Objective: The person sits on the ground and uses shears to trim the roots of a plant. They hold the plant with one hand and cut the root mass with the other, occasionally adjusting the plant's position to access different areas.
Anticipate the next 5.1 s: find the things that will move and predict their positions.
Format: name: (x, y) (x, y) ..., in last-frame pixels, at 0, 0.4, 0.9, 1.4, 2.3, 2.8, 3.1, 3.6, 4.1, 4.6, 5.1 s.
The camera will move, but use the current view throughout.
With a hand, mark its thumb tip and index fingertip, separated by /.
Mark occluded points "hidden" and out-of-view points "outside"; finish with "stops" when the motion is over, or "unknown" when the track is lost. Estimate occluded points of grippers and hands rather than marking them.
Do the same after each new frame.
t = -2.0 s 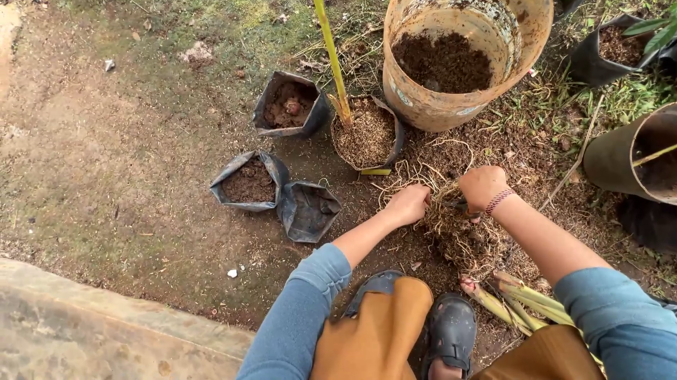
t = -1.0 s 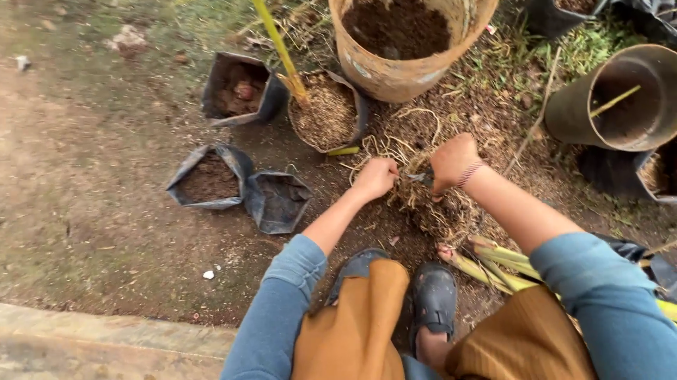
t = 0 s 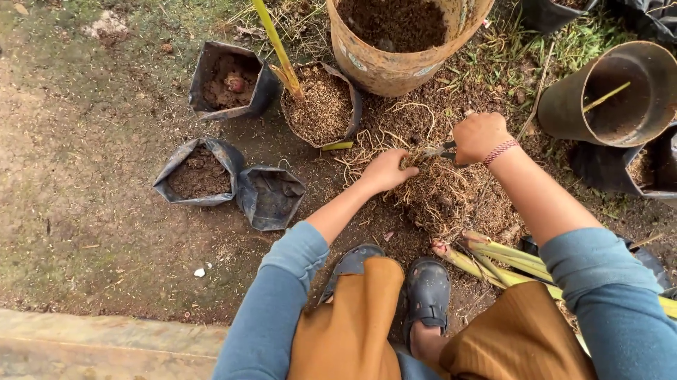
dark-handled garden shears: (444, 151) (430, 154) (429, 147) (435, 148) (446, 149) (428, 151) (429, 158) (412, 179) (427, 160) (491, 174) (489, 194)
soil-covered root ball: (440, 192) (433, 192) (433, 189) (429, 195) (438, 189) (437, 189) (436, 197) (430, 203) (438, 191) stops
bunch of long pale roots: (379, 147) (373, 144) (374, 143) (377, 141) (374, 142) (386, 136) (389, 144) (389, 147) (379, 158) (377, 152) (394, 140)
left hand: (417, 170)/(409, 161) (399, 157)/(396, 161) (388, 153)/(388, 159) (389, 149)/(395, 153) (413, 145)/(412, 143) (397, 148)/(393, 150) (389, 159)/(386, 163) (386, 156)/(385, 162) (369, 165)/(365, 173) (406, 145)/(415, 134) (430, 128)/(430, 128)
right hand: (463, 154)/(473, 143) (440, 166)/(460, 141) (449, 145)/(455, 139) (428, 156)/(437, 150) (447, 175)/(470, 159) (442, 156)/(446, 139) (442, 180)/(461, 150) (424, 184)/(429, 167) (437, 181)/(455, 145) (488, 191)/(505, 171) (489, 215)/(503, 197)

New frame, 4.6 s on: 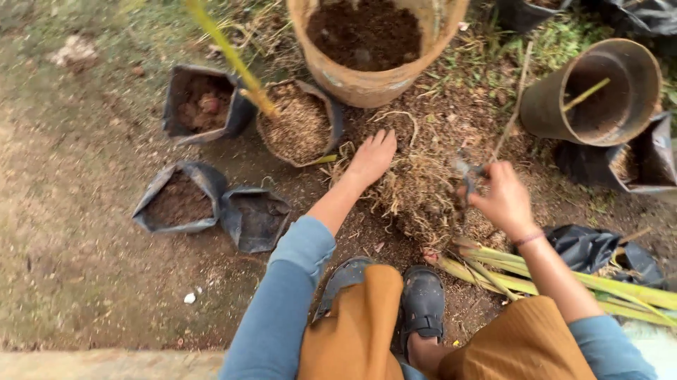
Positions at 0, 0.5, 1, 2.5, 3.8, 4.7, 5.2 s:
dark-handled garden shears: (470, 176) (469, 195) (468, 195) (377, 234) stops
bunch of long pale roots: (357, 158) (372, 145) (365, 164) (343, 189) (427, 249) (431, 256) (425, 249)
left hand: (386, 149)/(393, 137) (408, 131)/(407, 131) (361, 155)/(370, 155) (334, 180)/(342, 177) (359, 171)/(368, 164) (364, 155)/(344, 146) (365, 177)/(365, 179)
right hand: (468, 194)/(484, 172) (472, 215)/(485, 195) (473, 216)/(483, 196) (384, 256)/(389, 239) (412, 240)/(400, 228) (416, 250)/(401, 237) (415, 238)/(402, 224)

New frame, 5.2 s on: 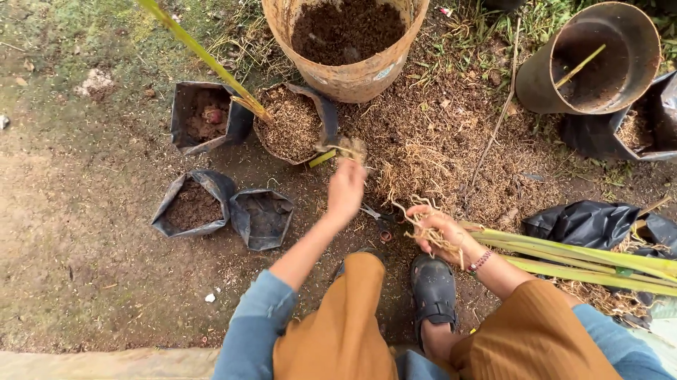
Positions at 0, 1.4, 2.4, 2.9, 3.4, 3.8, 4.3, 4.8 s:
bunch of long pale roots: (433, 231) (436, 216) (445, 205) (456, 200) (496, 223) (626, 303) (601, 311) (630, 296)
left hand: (362, 166)/(364, 168) (341, 202)/(341, 198) (391, 180)/(387, 171) (457, 184)/(452, 187) (498, 197)/(501, 185) (491, 252)/(493, 240) (496, 242)/(497, 230) (484, 227)/(486, 217)
right hand: (420, 221)/(408, 209) (428, 211)/(421, 190) (437, 198)/(438, 180) (461, 174)/(450, 174) (501, 209)/(502, 198) (620, 267)/(638, 274) (649, 308)/(658, 310) (622, 292)/outside

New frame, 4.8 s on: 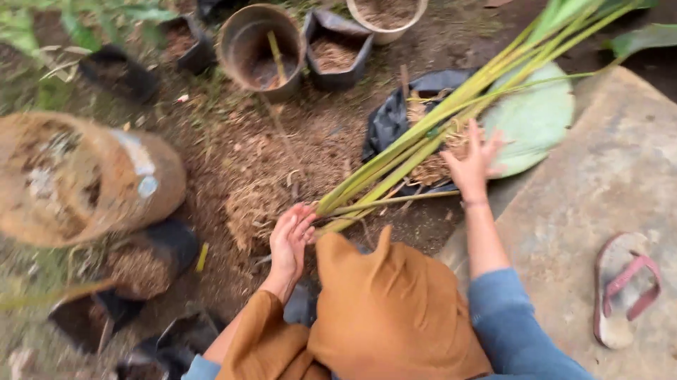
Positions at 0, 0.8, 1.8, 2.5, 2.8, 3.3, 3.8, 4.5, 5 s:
dark-handled garden shears: (268, 261) (268, 261) (268, 261) (268, 261) (274, 254) (257, 279) (240, 234) (238, 217) (245, 225)
left hand: (295, 217)/(300, 205) (207, 290)/(217, 288) (218, 261)/(235, 254) (237, 291)/(236, 282) (230, 283)/(227, 276) (242, 268)/(235, 264) (241, 262)/(229, 253) (249, 243)/(246, 238) (237, 238)/(220, 216)
right hand: (440, 153)/(471, 118) (295, 178)/(294, 173) (392, 135)/(392, 123) (302, 267)/(281, 256) (303, 257)/(290, 250) (284, 267)/(280, 257) (247, 199)/(238, 192) (260, 212)/(247, 209) (262, 232)/(265, 223)

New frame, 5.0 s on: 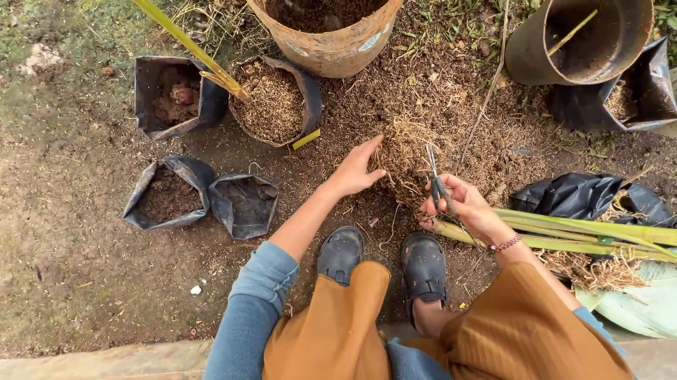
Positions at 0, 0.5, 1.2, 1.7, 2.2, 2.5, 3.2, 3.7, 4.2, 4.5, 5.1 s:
dark-handled garden shears: (437, 184) (428, 193) (422, 198) (419, 204) (411, 210) (413, 205) (399, 199) (396, 207) (394, 206) (393, 215) (390, 217)
left hand: (383, 171)/(383, 135) (376, 177)/(377, 160) (375, 171)/(367, 152) (391, 184)/(394, 146) (382, 179)/(388, 171) (382, 177)/(389, 165) (383, 179)/(381, 171) (381, 180)/(380, 176) (375, 180)/(369, 172) (346, 162)/(354, 153) (377, 183)/(366, 164)
right hand: (438, 202)/(426, 187) (429, 212)/(437, 200) (427, 227)/(435, 221) (417, 220)/(416, 226) (414, 220)/(403, 230) (422, 209)/(404, 225) (398, 204)/(391, 220) (389, 208)/(391, 225) (391, 214)/(387, 228) (393, 222)/(387, 240) (391, 223)/(383, 242)

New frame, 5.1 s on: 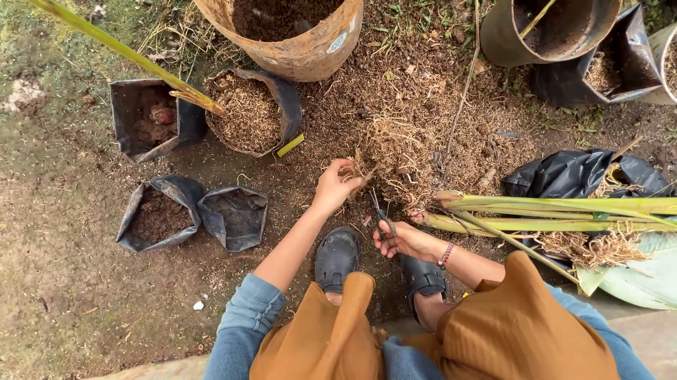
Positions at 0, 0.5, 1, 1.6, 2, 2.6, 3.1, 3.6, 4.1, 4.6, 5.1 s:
dark-handled garden shears: (380, 214) (383, 204) (382, 203) (372, 225) (378, 221) (358, 192) (355, 191) (358, 218) (370, 229) (375, 241) (380, 242)
small tuft of brown roots: (352, 172) (322, 182) (334, 173) (351, 159) (341, 173) (347, 174) (345, 177) (321, 190) (328, 187) (328, 187) hidden
left hand: (363, 181)/(352, 164) (326, 188)/(323, 173) (371, 182)/(366, 181) (356, 162)/(348, 145) (336, 161)/(336, 161) (340, 169)/(341, 169) (340, 172)/(341, 174) (309, 178)/(301, 182) (312, 183)/(314, 180) (318, 177)/(314, 179) (327, 156)/(326, 164)
right hand: (381, 221)/(377, 239) (382, 212)/(381, 228) (378, 212)/(381, 228) (376, 232)/(381, 246) (375, 231)/(378, 246) (352, 190)/(355, 213) (348, 190)/(352, 211) (352, 225)/(358, 238) (367, 246)/(376, 247) (374, 259)/(381, 252) (376, 257)/(380, 248)

